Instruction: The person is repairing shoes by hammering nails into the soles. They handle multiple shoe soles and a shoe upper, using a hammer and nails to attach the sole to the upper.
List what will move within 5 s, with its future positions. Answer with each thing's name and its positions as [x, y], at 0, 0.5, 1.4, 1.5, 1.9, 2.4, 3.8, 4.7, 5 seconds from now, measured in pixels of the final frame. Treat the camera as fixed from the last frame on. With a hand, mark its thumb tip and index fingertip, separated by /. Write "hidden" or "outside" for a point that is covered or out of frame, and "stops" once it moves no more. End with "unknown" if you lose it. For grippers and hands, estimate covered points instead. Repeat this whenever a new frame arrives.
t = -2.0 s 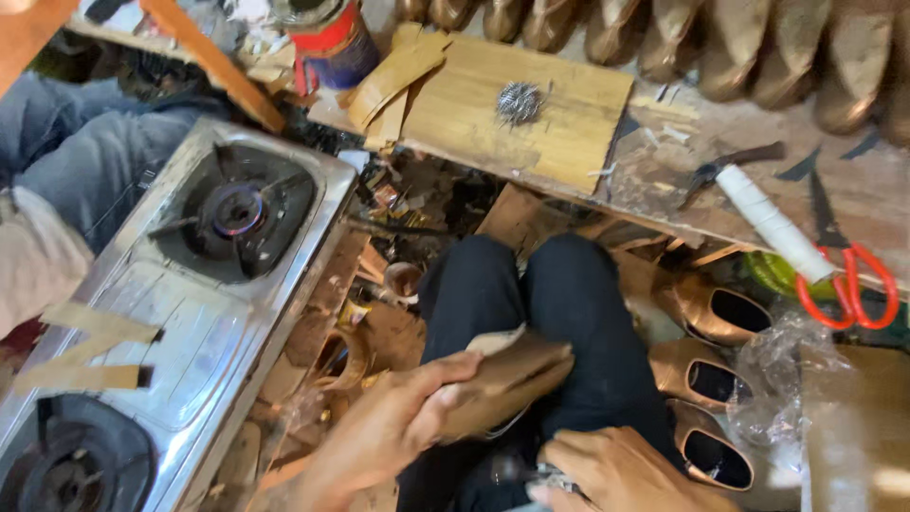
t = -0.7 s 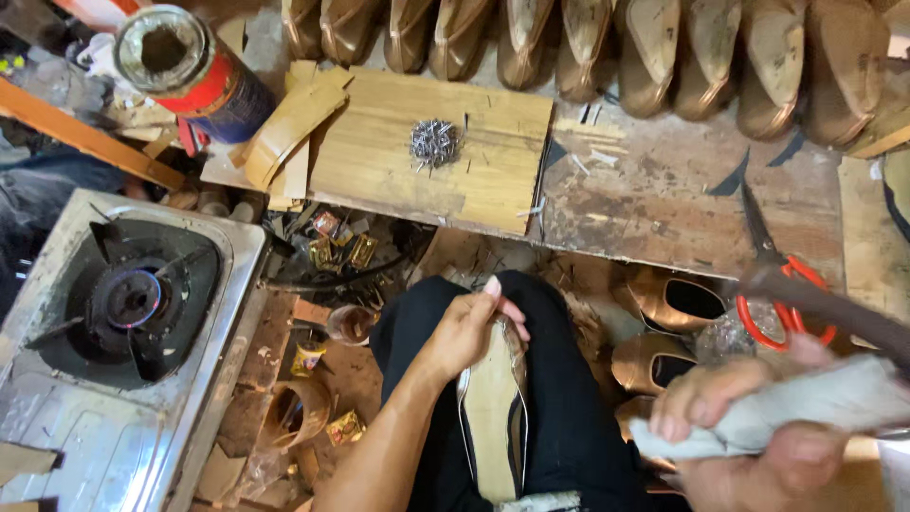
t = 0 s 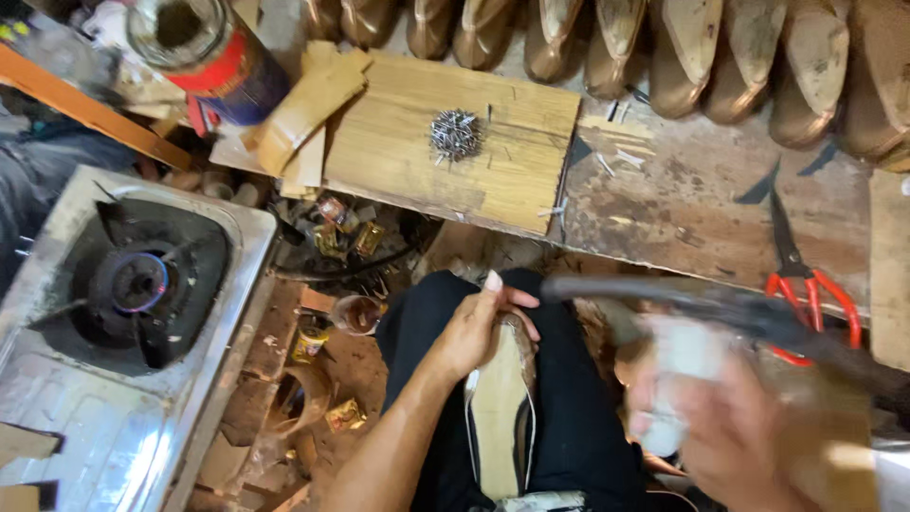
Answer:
bronze shoe on a last: [500, 402] [502, 402] [505, 404] [506, 405] [505, 401] [503, 403] [491, 403] [490, 448] [489, 404]
hammer with white-wrapped handle: [688, 363] [659, 402] [626, 359] [720, 405] [664, 416] [584, 364] [612, 399] [604, 468] [608, 427]
left hand: [491, 275]/[528, 306] [493, 276]/[535, 299] [497, 276]/[538, 291] [497, 274]/[538, 291] [498, 273]/[538, 287] [499, 268]/[536, 280] [471, 284]/[514, 293] [445, 367]/[500, 352] [461, 282]/[509, 312]
right hand: [645, 386]/[619, 344] [587, 406]/[590, 370] [603, 386]/[592, 364] [636, 383]/[598, 354] [632, 445]/[620, 407] [589, 392]/[587, 364] [611, 419]/[608, 372] [603, 472]/[590, 412] [614, 444]/[610, 404]

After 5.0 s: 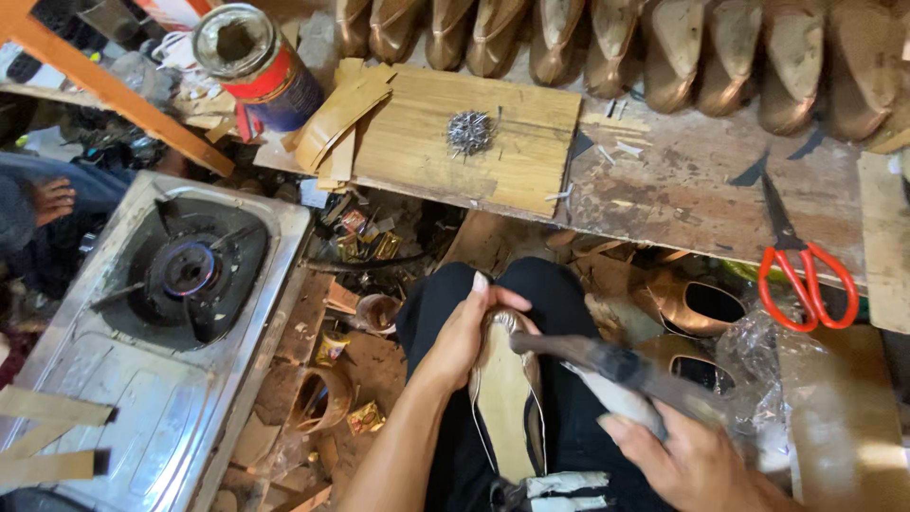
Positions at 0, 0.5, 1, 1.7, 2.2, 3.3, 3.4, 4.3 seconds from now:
bronze shoe on a last: [508, 395] [512, 404] [516, 401] [517, 403] [521, 399] [511, 425] [510, 419] [462, 392]
hammer with white-wrapped handle: [623, 398] [614, 356] [699, 382] [673, 390] [630, 356] [638, 341] [669, 269] [703, 228]
pliers with white-wrapped handles: [555, 492] [555, 492] [555, 492] [555, 492] [555, 492] [555, 492] [555, 492] [601, 492]
left hand: [478, 277]/[525, 308] [490, 278]/[539, 298] [497, 279]/[545, 301] [500, 280]/[550, 300] [503, 275]/[547, 293] [473, 325]/[509, 351] [494, 338]/[511, 351] [432, 310]/[440, 314]
right hand: [633, 435]/[627, 396] [611, 393]/[605, 353] [636, 394]/[621, 344] [654, 405]/[619, 399] [620, 390]/[619, 355] [639, 366]/[647, 330] [663, 299]/[684, 264] [612, 496]/[602, 479]

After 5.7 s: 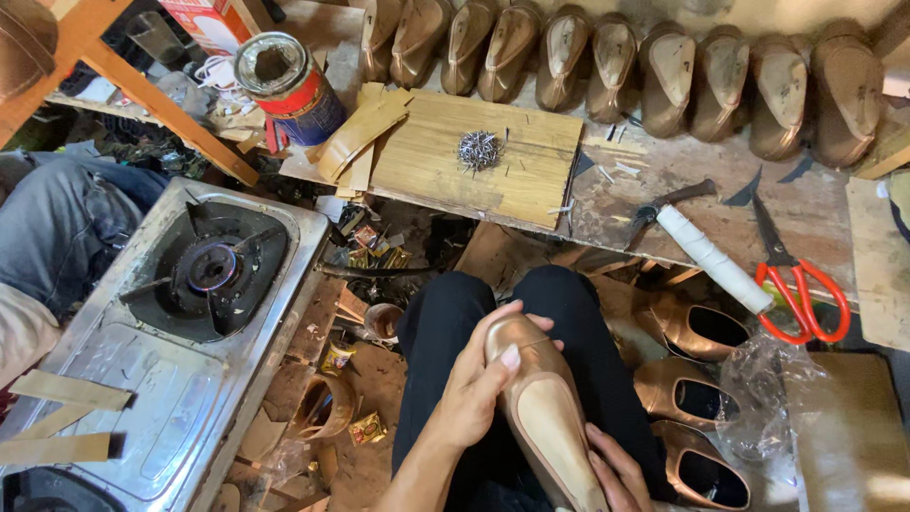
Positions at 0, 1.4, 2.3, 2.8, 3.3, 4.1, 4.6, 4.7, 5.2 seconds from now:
bronze shoe on a last: [547, 412] [529, 422] [527, 417] [516, 421] [512, 420] [523, 417] [533, 413] stops
hammer with white-wrapped handle: [698, 246] [624, 381] [649, 388] [639, 420] [621, 403] [634, 428] [659, 386] [622, 389] [634, 370]
left hand: [513, 349]/[521, 301] [559, 375]/[541, 354] [550, 374]/[543, 357] [523, 355]/[529, 358] [512, 338]/[532, 355] [516, 337]/[539, 358] [518, 338]/[529, 375] [518, 339]/[535, 370] [557, 373]/[544, 353]
right hand: [575, 465]/[579, 428] [603, 402]/[600, 367] [619, 412]/[623, 372] [616, 443]/[623, 407] [613, 454]/[628, 417] [645, 449]/[651, 413] [643, 424]/[647, 390] [638, 430]/[634, 398] [630, 395]/[621, 363]

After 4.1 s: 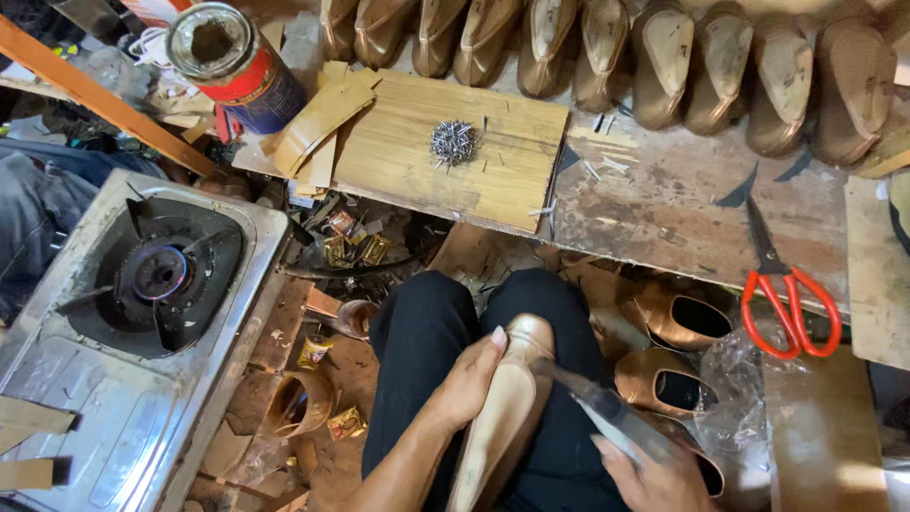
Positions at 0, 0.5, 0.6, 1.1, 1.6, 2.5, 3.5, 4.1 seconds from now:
hammer with white-wrapped handle: [614, 427] [643, 392] [606, 392] [623, 379] [577, 334] [627, 384] [619, 373] [561, 344]
left hand: [497, 332]/[521, 352] [499, 332]/[511, 368] [500, 333]/[517, 363] [539, 372]/[526, 347] [540, 372]/[521, 351] [530, 366]/[508, 334] [524, 368]/[510, 347] [545, 363]/[526, 337]
right hand: [625, 441]/[632, 406] [623, 420]/[628, 387] [618, 426]/[615, 393] [611, 396]/[603, 362] [584, 373]/[570, 322] [617, 409]/[617, 377] [625, 398]/[621, 367] [583, 373]/[571, 334]

